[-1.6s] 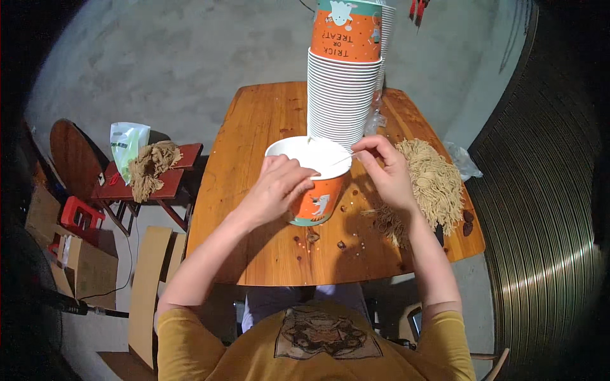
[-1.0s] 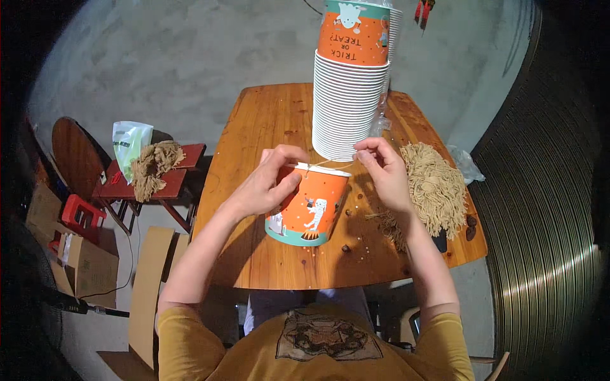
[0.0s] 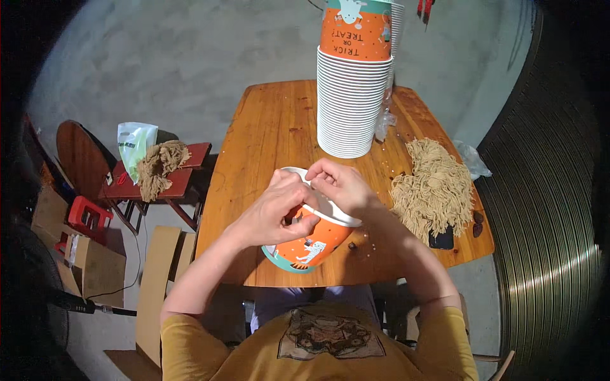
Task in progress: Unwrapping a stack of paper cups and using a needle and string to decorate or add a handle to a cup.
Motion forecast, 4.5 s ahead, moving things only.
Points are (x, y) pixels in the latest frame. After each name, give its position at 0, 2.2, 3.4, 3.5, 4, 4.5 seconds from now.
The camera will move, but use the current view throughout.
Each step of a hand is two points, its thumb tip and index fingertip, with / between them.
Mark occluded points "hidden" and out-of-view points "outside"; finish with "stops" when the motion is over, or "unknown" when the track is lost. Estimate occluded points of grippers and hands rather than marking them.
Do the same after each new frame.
orange Halloween paper cup: (311, 227) (271, 100) (281, 109) stops
orange Halloween paper cup: (356, 30) (356, 30) (366, 25) (368, 26) (369, 4) (310, 110)
left hand: (310, 220)/(311, 210) (244, 113)/(250, 107) (360, 15)/outside (360, 15)/outside outside (240, 110)/(270, 106)
right hand: (317, 180)/(312, 178) (351, 304)/(346, 278) (371, 280)/(370, 281) (377, 277)/(375, 279) (379, 278)/(378, 279) (384, 237)/(387, 220)

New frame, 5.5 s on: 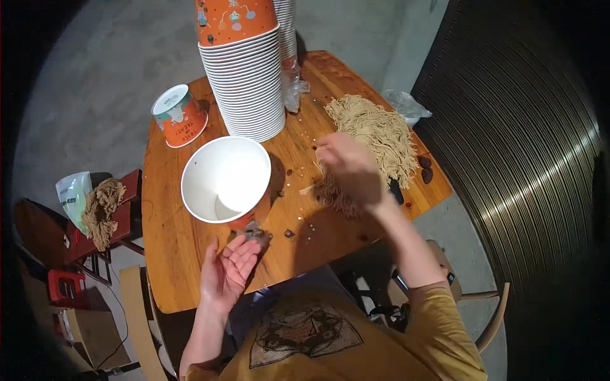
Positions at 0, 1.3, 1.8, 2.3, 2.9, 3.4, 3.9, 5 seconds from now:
piece of beige string: hidden hidden (299, 211) (267, 214) (281, 241) (273, 242) (273, 238) (296, 217)
left hand: (215, 237)/(244, 237) (278, 246)/(291, 246) (277, 267)/(266, 233) (254, 245)/(258, 228) (272, 254)/(275, 251) (270, 252)/(269, 235) (265, 246)/(256, 245) (254, 220)/(250, 194)
right hand: (317, 165)/(319, 153) (352, 155)/(356, 150) (276, 256)/(277, 247) (267, 217)/(270, 232) (283, 223)/(289, 220) (276, 238)/(276, 233) (277, 238)/(280, 239) (277, 217)/(286, 218)

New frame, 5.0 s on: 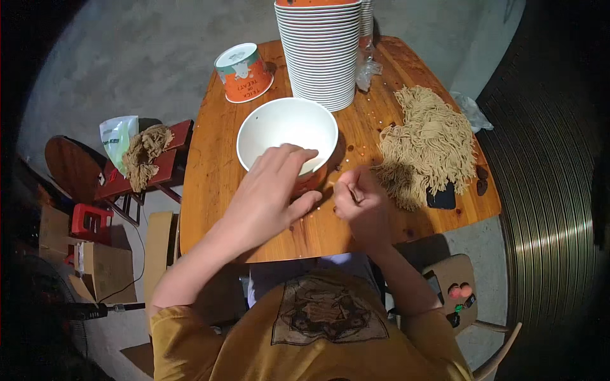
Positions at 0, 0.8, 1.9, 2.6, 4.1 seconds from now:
piece of beige string: (351, 193) (323, 160) (327, 166) (325, 146) (359, 180)
left hand: (309, 187)/(312, 159) (293, 166)/(304, 144) (320, 158)/(314, 161) (320, 143)/(318, 143) (349, 190)/(345, 178)
right hand: (332, 189)/(341, 193) (315, 161)/(322, 160) (331, 170)/(337, 169) (328, 144)/(328, 148) (364, 185)/(368, 183)

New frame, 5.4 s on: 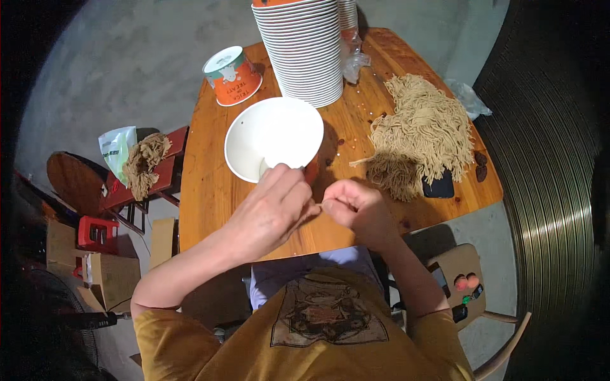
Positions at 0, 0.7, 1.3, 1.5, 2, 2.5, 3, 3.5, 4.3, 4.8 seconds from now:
piece of beige string: (319, 205) (325, 167) (317, 178) (326, 187) (316, 209) (339, 176) (322, 164) (320, 165) (318, 163) (329, 162)
left hand: (310, 209)/(301, 201) (293, 168)/(295, 149) (315, 188)/(320, 165) (310, 198)/(313, 185) (307, 214)/(304, 206) (307, 179)/(300, 155) (291, 171)/(298, 147) (291, 173)/(299, 146) (307, 160)/(311, 162) (306, 147)/(301, 152)
right hand: (324, 206)/(326, 206) (316, 167)/(317, 164) (327, 179)/(329, 177) (329, 186)/(331, 186) (321, 209)/(322, 212) (328, 176)/(333, 175) (312, 163)/(322, 160) (311, 162)/(321, 159) (320, 164)/(327, 162) (338, 159)/(339, 155)

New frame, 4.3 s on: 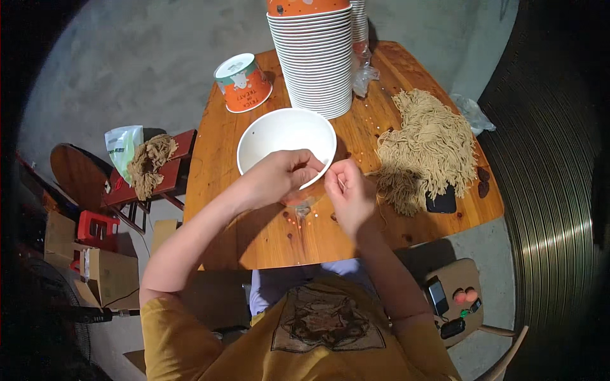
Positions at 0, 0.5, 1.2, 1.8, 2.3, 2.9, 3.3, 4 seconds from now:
piece of beige string: (325, 174) (336, 175) (325, 155) (330, 160) (347, 166) (339, 167) (326, 172) (342, 168)
left hand: (315, 172)/(319, 173) (314, 158)/(309, 163) (326, 163)/(325, 161) (330, 154)/(335, 155) (338, 163)/(342, 165) (336, 160)/(339, 159) stops
right hand: (327, 176)/(334, 174) (346, 171)/(346, 168) (326, 150)/(324, 152) (332, 149)/(329, 148) (343, 141)/(343, 142) (344, 166)/(345, 174) (338, 172)/(336, 174) (351, 164)/(351, 165)

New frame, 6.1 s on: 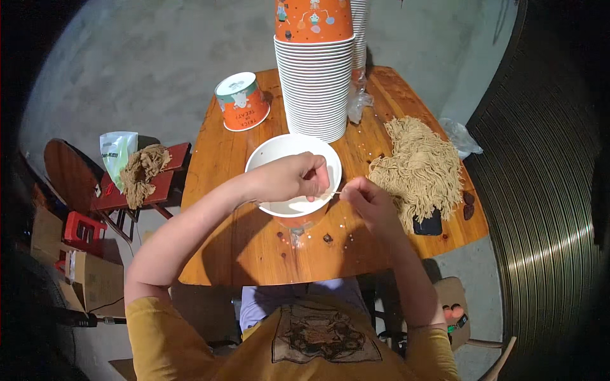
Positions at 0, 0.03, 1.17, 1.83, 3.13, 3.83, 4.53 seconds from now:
right hand: (345, 191)/(344, 198) (345, 191)/(345, 197) (337, 192)/(344, 192) (334, 199)/(339, 198) (334, 191)/(337, 193) (333, 189)/(337, 190) (333, 186)/(335, 188)

